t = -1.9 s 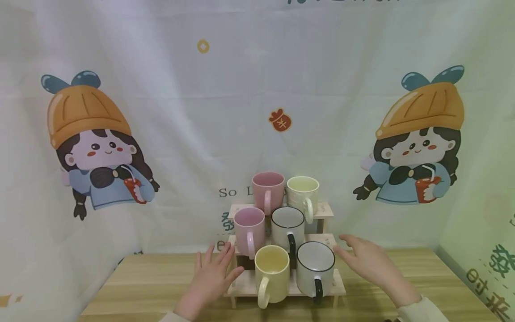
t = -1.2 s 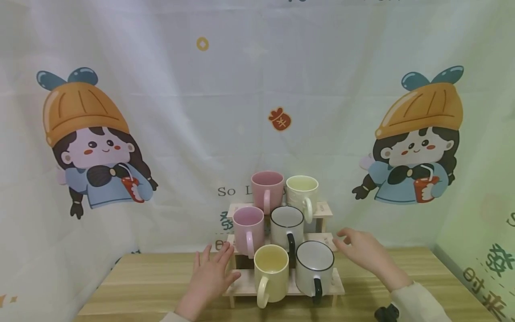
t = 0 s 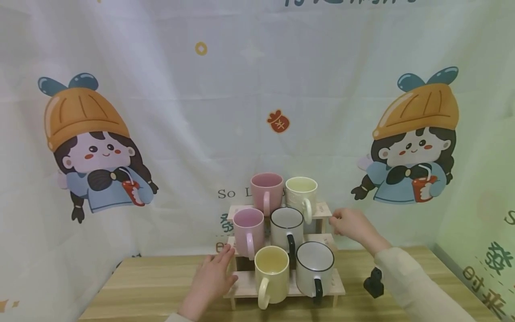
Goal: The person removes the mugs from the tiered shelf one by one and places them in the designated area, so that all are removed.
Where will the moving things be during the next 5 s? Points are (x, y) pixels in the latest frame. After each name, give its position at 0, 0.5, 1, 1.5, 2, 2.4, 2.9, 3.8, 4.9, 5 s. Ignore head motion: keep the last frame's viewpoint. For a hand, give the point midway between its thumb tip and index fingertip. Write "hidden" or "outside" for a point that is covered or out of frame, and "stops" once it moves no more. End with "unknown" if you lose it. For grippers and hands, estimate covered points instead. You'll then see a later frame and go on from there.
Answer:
pale cream mug: (301, 195) (301, 195) (301, 195) (300, 194) (303, 194) (310, 197) (326, 194) (349, 200) (346, 229) (346, 230)
right hand: (320, 219) (316, 211) (305, 201) (297, 204) (303, 205) (311, 205) (326, 202) (346, 211) (342, 234) (342, 236)

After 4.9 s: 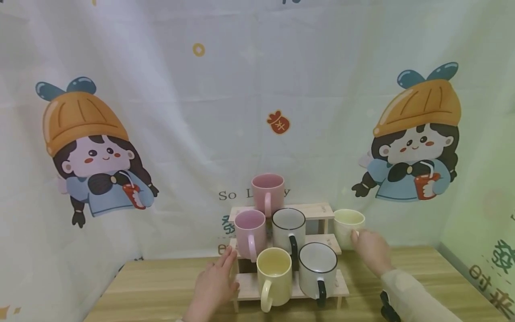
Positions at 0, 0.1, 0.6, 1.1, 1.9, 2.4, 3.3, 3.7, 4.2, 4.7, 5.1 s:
pale cream mug: (348, 228) (348, 230) (348, 240) stops
right hand: (344, 234) (344, 235) (343, 242) (344, 246) (343, 250) (343, 251) (340, 238) (334, 229) (325, 222) (315, 217) (304, 211)

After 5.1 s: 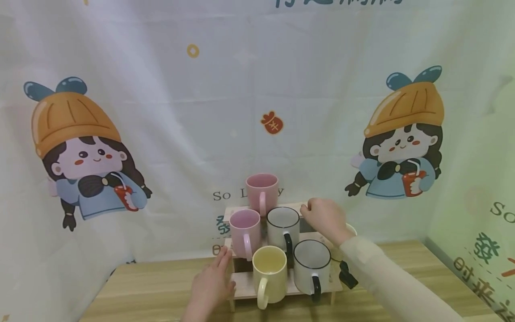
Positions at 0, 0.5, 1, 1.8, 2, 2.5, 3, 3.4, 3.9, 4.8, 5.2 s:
dusty rose pink mug: (262, 191) (262, 191) (262, 191) (262, 191) (262, 191) (262, 191) (262, 191) (261, 190) (270, 181) (293, 182) (304, 182)
right hand: (298, 210) (287, 201) (277, 199) (257, 200) (254, 199) (254, 199) (256, 199) (258, 195) (266, 187) (291, 189) (301, 189)

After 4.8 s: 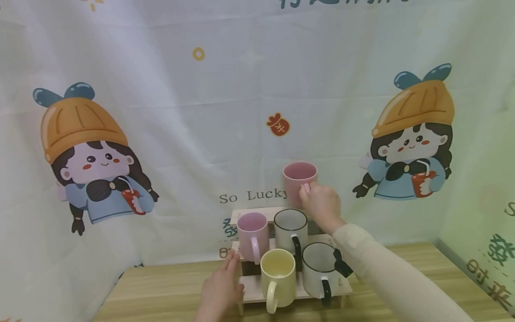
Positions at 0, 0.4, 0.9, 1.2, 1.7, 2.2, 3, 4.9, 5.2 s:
dusty rose pink mug: (300, 183) (311, 183) (328, 187) (339, 190) (355, 194) (371, 200) (383, 216) (381, 241) (380, 240)
right hand: (298, 191) (308, 191) (324, 194) (334, 196) (348, 199) (364, 205) (375, 221) (374, 242) (373, 243)

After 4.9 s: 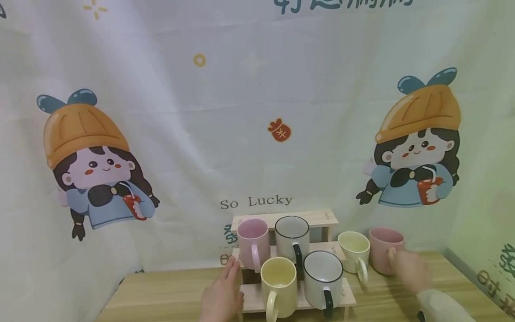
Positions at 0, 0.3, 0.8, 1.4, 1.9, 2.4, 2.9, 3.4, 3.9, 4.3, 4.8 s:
right hand: (379, 250) (378, 251) (374, 249) (378, 243) (375, 251) (362, 246) (352, 243) (338, 238) (327, 236) (314, 235) (304, 237)

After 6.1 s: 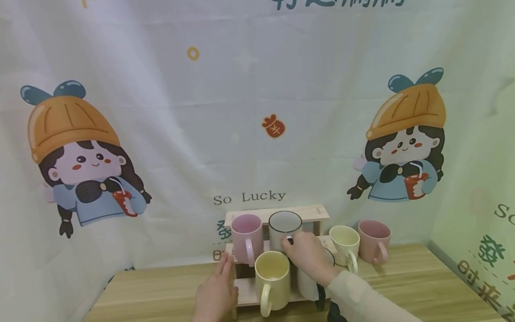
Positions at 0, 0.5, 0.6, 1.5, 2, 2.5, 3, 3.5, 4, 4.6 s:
white mug with black rim and handle: (285, 233) (285, 232) (285, 232) (288, 226) (291, 221) (300, 218) (313, 219) (326, 222) (346, 222) (365, 233)
right hand: (280, 240) (282, 237) (282, 236) (286, 229) (290, 225) (299, 221) (311, 221) (325, 223) (343, 226) (361, 236)

